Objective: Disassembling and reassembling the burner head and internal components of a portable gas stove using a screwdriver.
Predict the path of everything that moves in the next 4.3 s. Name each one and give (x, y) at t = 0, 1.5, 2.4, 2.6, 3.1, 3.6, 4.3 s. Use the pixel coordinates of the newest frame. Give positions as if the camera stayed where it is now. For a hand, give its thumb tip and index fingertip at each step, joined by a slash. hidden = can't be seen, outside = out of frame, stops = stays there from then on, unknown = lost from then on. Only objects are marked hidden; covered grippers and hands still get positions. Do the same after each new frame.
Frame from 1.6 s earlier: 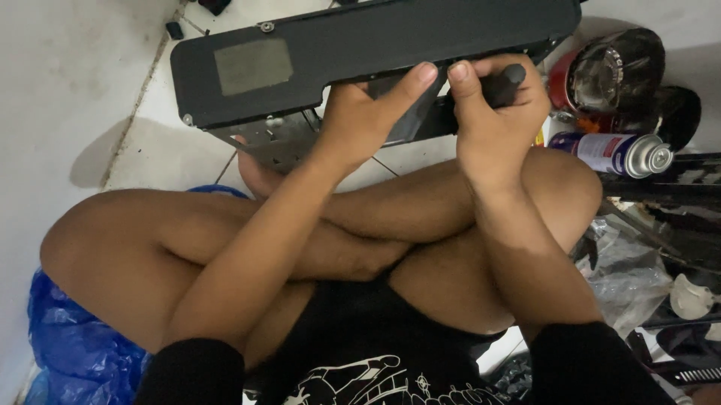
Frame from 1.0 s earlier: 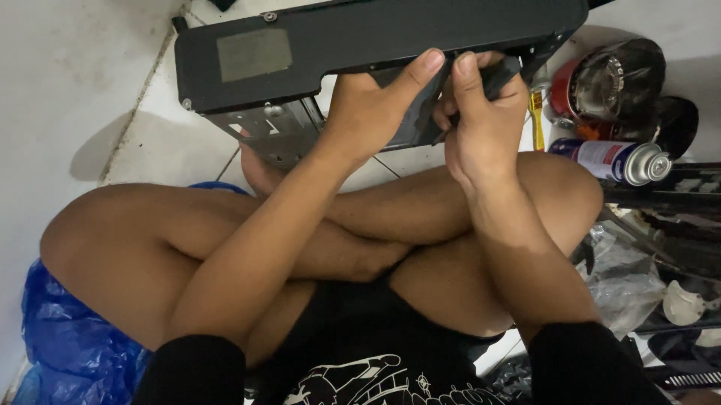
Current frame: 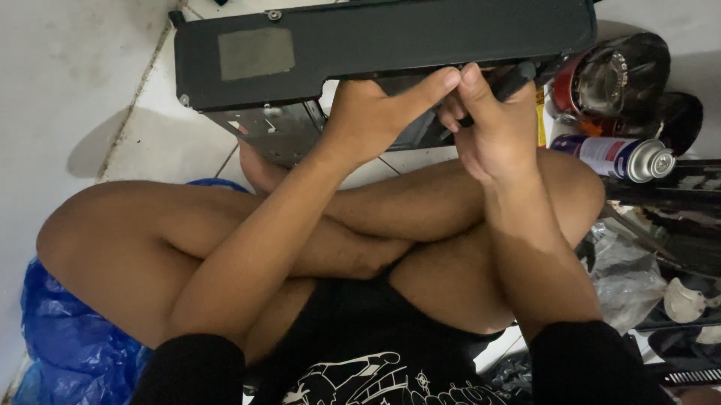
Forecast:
black portable gas stove body: (381, 58) (357, 55) (360, 52) (359, 51) (352, 54) (350, 79) (363, 77)
black-handled screwdriver: (500, 88) (501, 110) (474, 126) (475, 124) (464, 119) (467, 113) (485, 115)
small screw: hidden hidden (426, 50) (428, 49) (427, 43) (435, 56) (447, 61)
left hand: (444, 82)/(447, 92) (421, 60)/(409, 47) (412, 60)/(404, 64) (415, 58)/(404, 51) (409, 62)/(405, 61) (413, 78)/(401, 81) (425, 81)/(417, 79)
right hand: (469, 76)/(464, 94) (503, 98)/(473, 87) (471, 144)/(471, 119) (472, 141)/(472, 116) (453, 146)/(470, 99) (484, 114)/(469, 119) (471, 126)/(496, 105)

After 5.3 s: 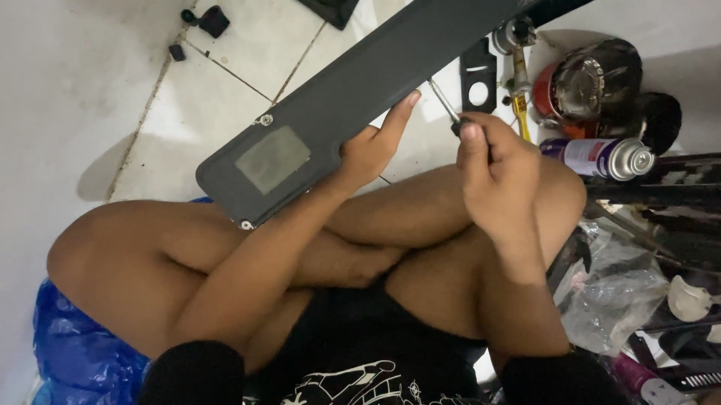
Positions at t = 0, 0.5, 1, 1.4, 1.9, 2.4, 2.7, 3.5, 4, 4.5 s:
black portable gas stove body: (355, 93) (364, 104) (353, 103) (359, 103) (346, 101) (348, 99) (348, 99) (353, 101) (354, 92) (356, 62)
black-handled screwdriver: (462, 127) (469, 135) (450, 133) (460, 140) (450, 132) (456, 133) (455, 132) (452, 136) (496, 157) outside
left hand: (412, 100)/(410, 94) (412, 113)/(418, 118) (427, 96)/(394, 104) (433, 90)/(410, 109) (403, 104)/(399, 96) (426, 94)/(402, 114) (406, 103)/(406, 96) (410, 104)/(408, 97) (403, 111)/(403, 92) (395, 84)/(392, 84)
right hand: (472, 124)/(455, 122) (465, 133)/(455, 124) (433, 135)/(442, 113) (483, 120)/(441, 110) (434, 138)/(446, 115) (445, 131)/(449, 120) (456, 126)/(447, 124) (466, 123)/(442, 125) (490, 170)/(473, 161) outside

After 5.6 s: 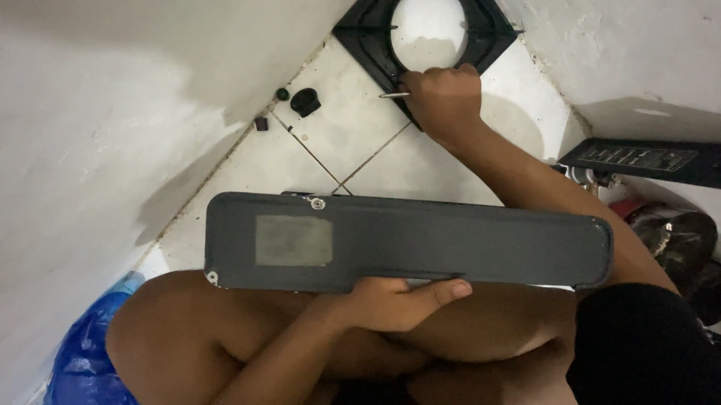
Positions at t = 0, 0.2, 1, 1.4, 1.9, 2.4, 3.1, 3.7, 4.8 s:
black portable gas stove body: (408, 241) (408, 239) (410, 234) (428, 260) (426, 251) (426, 257) (426, 228) (415, 212) (412, 295)
black-handled screwdriver: (415, 94) (415, 92) (415, 91) (416, 94) (417, 93) (416, 101) (500, 66) (552, 353) (442, 383)
left hand: (458, 287)/(447, 293) (456, 287)/(457, 281) (453, 280)/(455, 271) (474, 303)/(477, 298) (468, 298)/(479, 298) (473, 300)/(476, 303) (455, 275)/(455, 246) (432, 251)/(405, 225) (402, 293)/(419, 278)
right hand: (412, 79)/(415, 81) (414, 79)/(412, 75) (410, 81)/(407, 76) (411, 88)/(405, 73) (413, 79)/(409, 80) (407, 88)/(405, 80) (465, 62)/(467, 54) (508, 309)/(515, 305) (411, 346)/(416, 347)

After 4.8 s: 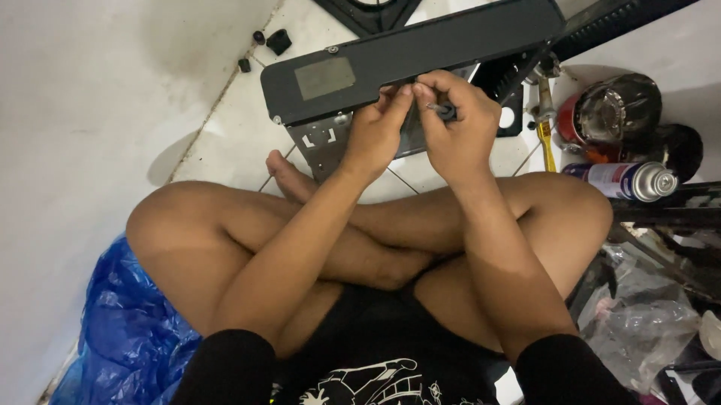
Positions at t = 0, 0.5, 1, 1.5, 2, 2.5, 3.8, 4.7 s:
black-handled screwdriver: (447, 111) (447, 113) (465, 99) (461, 101) (459, 107) (448, 121) (436, 132) (478, 113)
left hand: (404, 96)/(415, 96) (406, 98)/(417, 95) (410, 101)/(415, 94) (405, 102)/(413, 94) (405, 102)/(416, 120) (406, 108)/(414, 101) (406, 107)/(421, 116) (421, 121)/(428, 95)
right hand: (419, 92)/(422, 80) (423, 99)/(426, 79) (422, 94)/(432, 85) (419, 96)/(428, 85) (420, 96)/(429, 84) (422, 103)/(425, 90) (419, 103)/(421, 95) (442, 103)/(440, 95)

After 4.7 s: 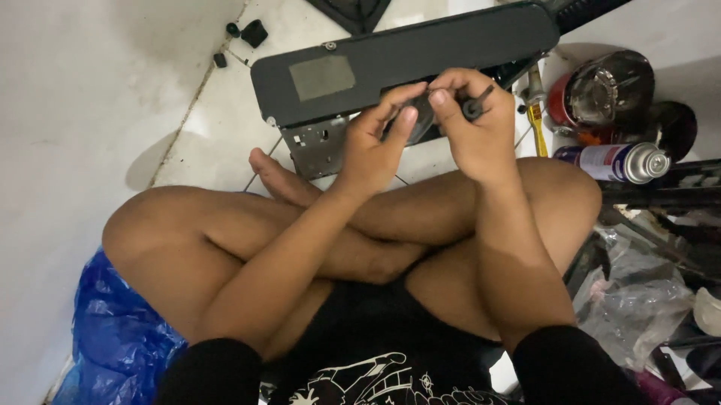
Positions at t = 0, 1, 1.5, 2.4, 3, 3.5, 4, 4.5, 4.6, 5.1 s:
black portable gas stove body: (403, 73) (403, 73) (403, 73) (403, 73) (403, 73) (403, 73) (420, 94) (415, 92) (411, 90) (402, 86)
black-handled screwdriver: (473, 108) (463, 115) (473, 131) (464, 138) (460, 146) (453, 147) (447, 156) (442, 154) (437, 151) (434, 149)
small screw: (428, 90) (420, 110) (416, 110) (417, 115) (417, 112) (429, 112) (430, 109) (427, 109) (423, 106) (420, 102)
left hand: (414, 118)/(420, 89) (413, 116)/(420, 111) (410, 120)/(413, 113) (416, 120)/(422, 113) (413, 120)/(421, 117) (417, 118)/(419, 106) (415, 115)/(421, 113) (418, 112)/(424, 113) (414, 111)/(422, 113) (411, 110)/(417, 104)
right hand: (436, 97)/(433, 90) (423, 111)/(424, 113) (460, 145)/(446, 102) (451, 152)/(442, 105) (448, 152)/(428, 111) (446, 151)/(437, 106) (440, 155)/(436, 111) (439, 150)/(429, 109) (436, 149)/(426, 110) (438, 148)/(423, 134)

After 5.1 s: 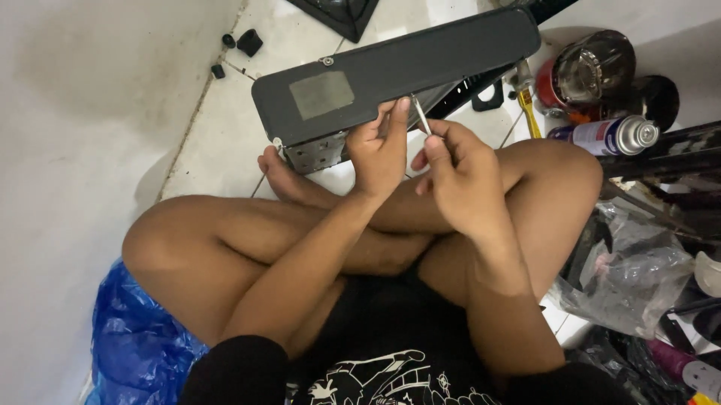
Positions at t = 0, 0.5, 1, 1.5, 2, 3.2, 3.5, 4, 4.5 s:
left hand: (405, 105)/(411, 98) (408, 106)/(409, 100) (410, 102)/(405, 91) (409, 101)/(406, 97) (407, 102)/(400, 91) (405, 94)/(399, 86) (406, 96)/(403, 89) (402, 99)/(393, 81) (404, 96)/(404, 91)
right hand: (435, 139)/(419, 127) (450, 131)/(430, 131) (430, 139)/(424, 125) (446, 129)/(421, 134) (452, 132)/(445, 107) (441, 133)/(446, 134) (420, 148)/(457, 107) (434, 140)/(427, 131) (444, 133)/(415, 128)

